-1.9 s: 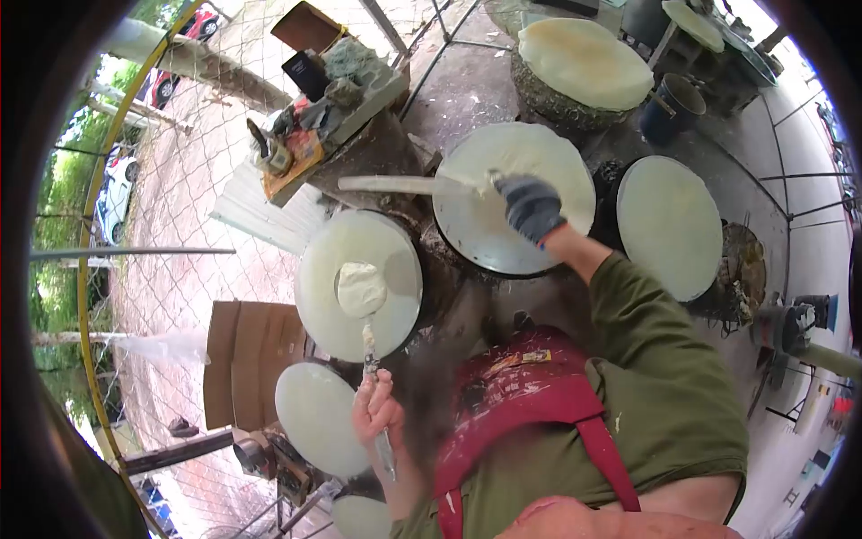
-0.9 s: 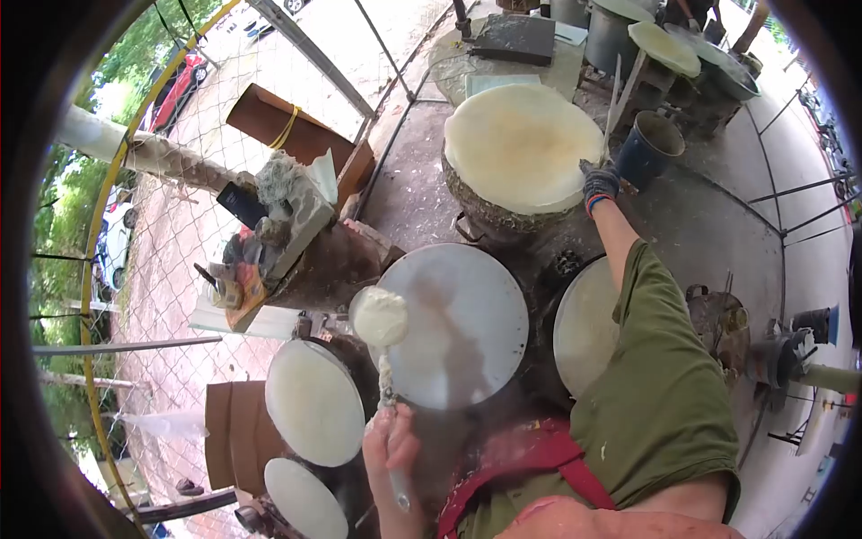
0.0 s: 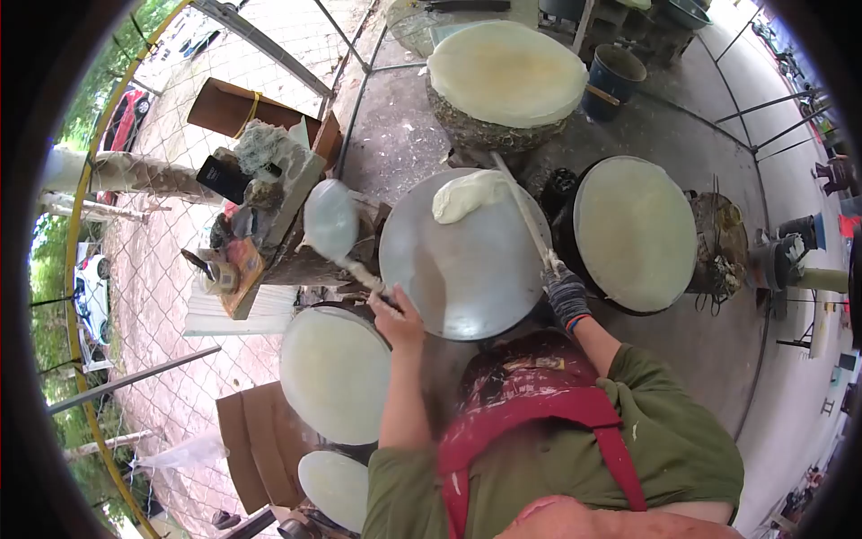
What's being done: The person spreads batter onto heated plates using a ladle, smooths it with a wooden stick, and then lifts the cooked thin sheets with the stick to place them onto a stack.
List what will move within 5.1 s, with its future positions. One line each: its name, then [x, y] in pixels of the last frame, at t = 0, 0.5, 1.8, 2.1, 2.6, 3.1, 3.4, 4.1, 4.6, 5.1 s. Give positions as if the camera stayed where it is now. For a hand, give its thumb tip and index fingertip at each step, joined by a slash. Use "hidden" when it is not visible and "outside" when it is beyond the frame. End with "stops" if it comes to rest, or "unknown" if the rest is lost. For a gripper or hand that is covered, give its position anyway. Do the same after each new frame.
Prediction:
metal ladle: [358, 271] [383, 322] [401, 372] [393, 325] [469, 369] [385, 427] [396, 434] [458, 401] [461, 411] [457, 397]
flat wooden stick: [523, 212] [464, 235] [446, 221] [474, 225] [515, 290] [478, 309] [491, 325] [531, 275] [462, 185] [533, 266]
left hand: [401, 287]/[385, 286] [403, 358]/[403, 361] [435, 393]/[433, 397] [418, 350]/[412, 357] [478, 411]/[474, 414] [414, 449]/[417, 450] [429, 454]/[430, 456] [491, 424]/[493, 425] [499, 433]/[502, 435] [493, 424]/[495, 426]
right hand: [540, 273]/[538, 260] [504, 276]/[501, 267] [508, 233]/[503, 228] [523, 230]/[515, 224] [566, 297]/[554, 295] [487, 342]/[492, 346] [512, 354]/[517, 345] [563, 297]/[564, 288] [512, 207]/[512, 191] [566, 290]/[561, 285]

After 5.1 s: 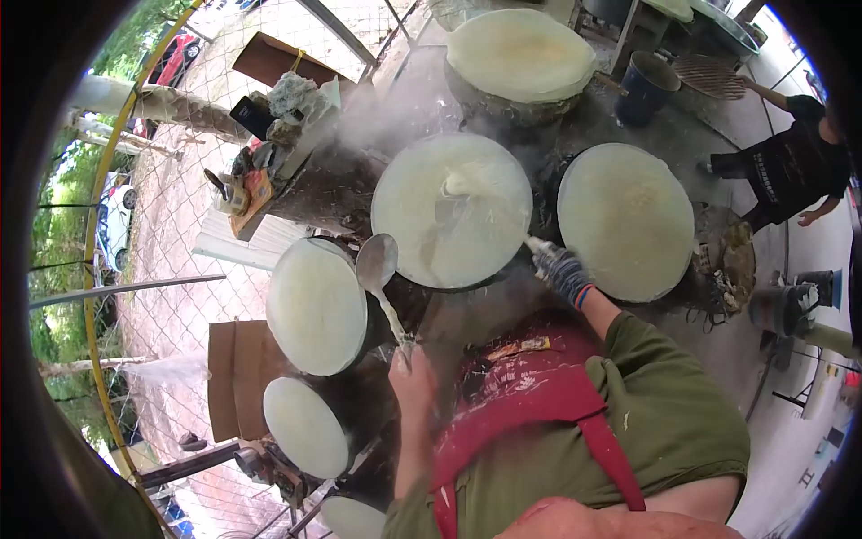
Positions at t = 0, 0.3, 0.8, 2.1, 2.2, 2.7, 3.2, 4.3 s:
metal ladle: [391, 313] [386, 312] [404, 248] [410, 273] [410, 279] [336, 433] [324, 479] outside
flat wooden stick: [505, 225] [507, 226] [501, 235] [510, 198] [481, 246] [468, 285] [328, 261] outside
left hand: [419, 350]/[421, 353] [416, 345]/[420, 351] [414, 256]/[419, 263] [409, 300]/[426, 298] [402, 312]/[420, 311] [347, 449]/[355, 447] [340, 494]/[341, 487] outside
right hand: [534, 254]/[531, 249] [536, 250]/[533, 251] [555, 267]/[549, 254] [542, 262]/[541, 253] [533, 278]/[533, 268] [511, 332]/[515, 319] [369, 263]/[364, 247] outside

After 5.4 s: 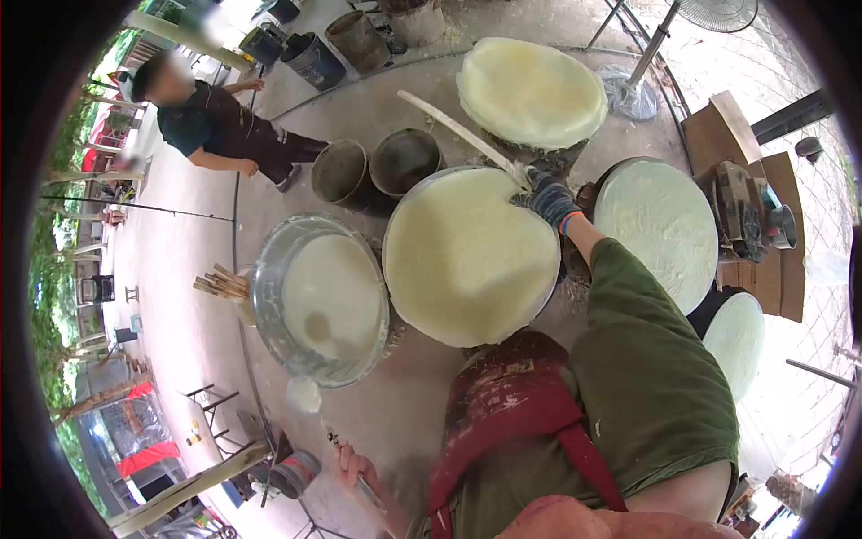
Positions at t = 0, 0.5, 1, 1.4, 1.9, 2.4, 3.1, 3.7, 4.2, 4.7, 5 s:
metal ladle: [331, 437] [325, 392] [326, 388] [337, 380] [303, 366] [338, 305] [312, 424] [200, 401] [284, 333] [483, 263] [363, 240]
flat wooden stick: [465, 136] [459, 150] [432, 101] [408, 59] [427, 126] [361, 345] [347, 441] [296, 399] [507, 339] [538, 254] [501, 252]
thin round cooked sheet: [471, 256] [473, 256] [491, 176] [532, 50] [532, 90] stops
left hand: [332, 453]/[338, 446] [325, 414]/[334, 407] [329, 405]/[336, 400] [339, 400]/[347, 395] [308, 381]/[318, 385] [329, 326]/[330, 326] [308, 428]/[313, 434] [192, 399]/[200, 401] [279, 338]/[295, 348] [490, 275]/[486, 276] [396, 282]/[393, 273]
right hand: [516, 199]/[523, 165] [512, 208]/[516, 177] [514, 94]/[513, 75] [502, 51]/[495, 46] [487, 149]/[489, 133] [376, 389]/[378, 388] [382, 488]/[381, 480] [359, 475]/[357, 460] [510, 416]/[513, 406] [544, 324]/[552, 316] [514, 308]/[518, 302]

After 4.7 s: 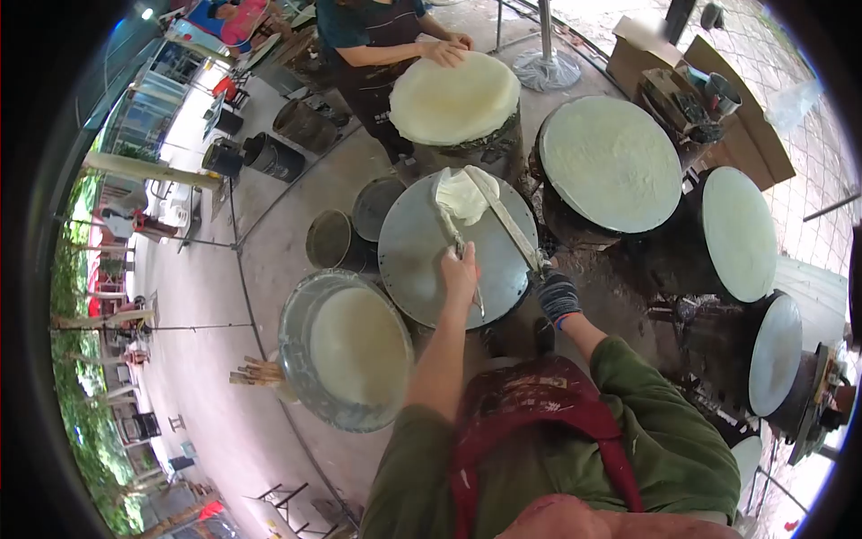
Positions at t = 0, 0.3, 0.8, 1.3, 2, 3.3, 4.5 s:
metal ladle: [457, 239] [353, 259] [352, 308] [371, 329] [392, 353] [378, 354] [399, 391]
flat wooden stick: [504, 216] [476, 231] [492, 208] [449, 233] [442, 235] [433, 287] [504, 253]
left hand: [466, 245]/[465, 250] [391, 283]/[387, 280] [375, 336]/[374, 337] [392, 349]/[391, 351] [413, 367]/[416, 371] [389, 386]/[388, 382] [422, 406]/[428, 405]
right hand: [537, 273]/[543, 264] [508, 274]/[511, 269] [512, 265]/[517, 264] [498, 260]/[496, 252] [492, 238]/[487, 234] [462, 329]/[454, 329] [544, 297]/[541, 291]

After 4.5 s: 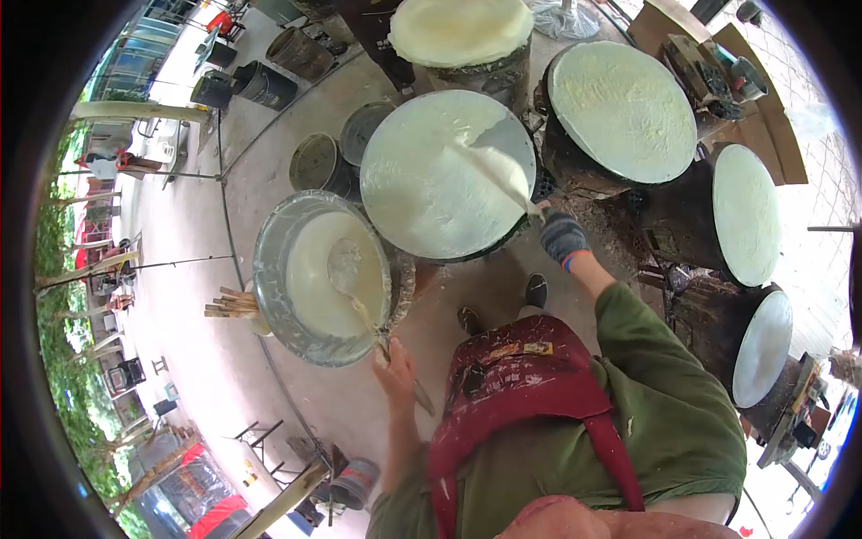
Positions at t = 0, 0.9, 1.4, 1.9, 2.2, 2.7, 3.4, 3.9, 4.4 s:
metal ladle: [368, 321] [399, 279] [441, 158] [424, 215] [413, 162] [767, 351] [785, 379] [817, 315] [788, 287]
flat wooden stick: [498, 179] [534, 177] [534, 183] [453, 228] [477, 215] [689, 324] [770, 401] [776, 368] [771, 381]
left hand: [393, 339]/[399, 339] [423, 298]/[429, 305] [446, 168]/[447, 180] [424, 217]/[433, 227] [390, 184]/[406, 196] [757, 346]/[755, 369] [781, 387]/[778, 383] [805, 321]/[804, 319] [776, 297]/[774, 295]
right hand: [537, 232]/[535, 226] [553, 224]/[549, 222] [557, 242]/[558, 231] [472, 273]/[468, 275] [500, 273]/[508, 266] [654, 384]/[663, 373] [749, 412]/[746, 413] [752, 384]/[750, 382] [753, 399]/[756, 394]

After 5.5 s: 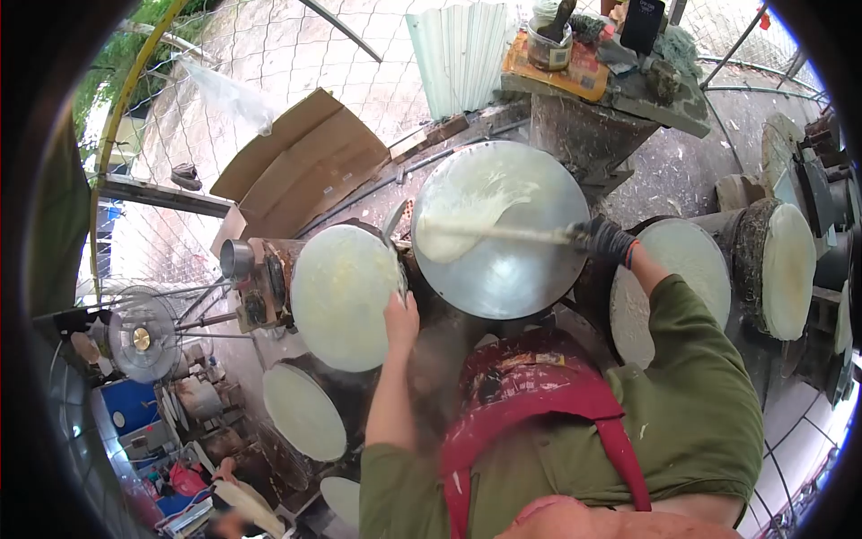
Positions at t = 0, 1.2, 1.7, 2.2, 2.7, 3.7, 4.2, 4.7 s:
metal ladle: [397, 263] [352, 358] [395, 376] [430, 369] [434, 379] [491, 248] [490, 291] [486, 354]
flat wooden stick: [509, 233] [509, 283] [523, 288] [553, 287] [512, 208] [586, 293] [507, 293] [574, 289]
left hand: [411, 294]/[405, 298] [363, 389]/[367, 388] [416, 403]/[419, 402] [451, 401]/[453, 399] [456, 409]/[458, 410] [496, 261]/[494, 268] [487, 291]/[490, 299] [450, 374]/[473, 376]
right hand: [570, 236]/[564, 230] [495, 327]/[497, 328] [533, 339]/[536, 335] [577, 324]/[581, 317] [555, 252]/[563, 233] [580, 335]/[582, 325] [518, 348]/[520, 324] [580, 343]/[583, 330]

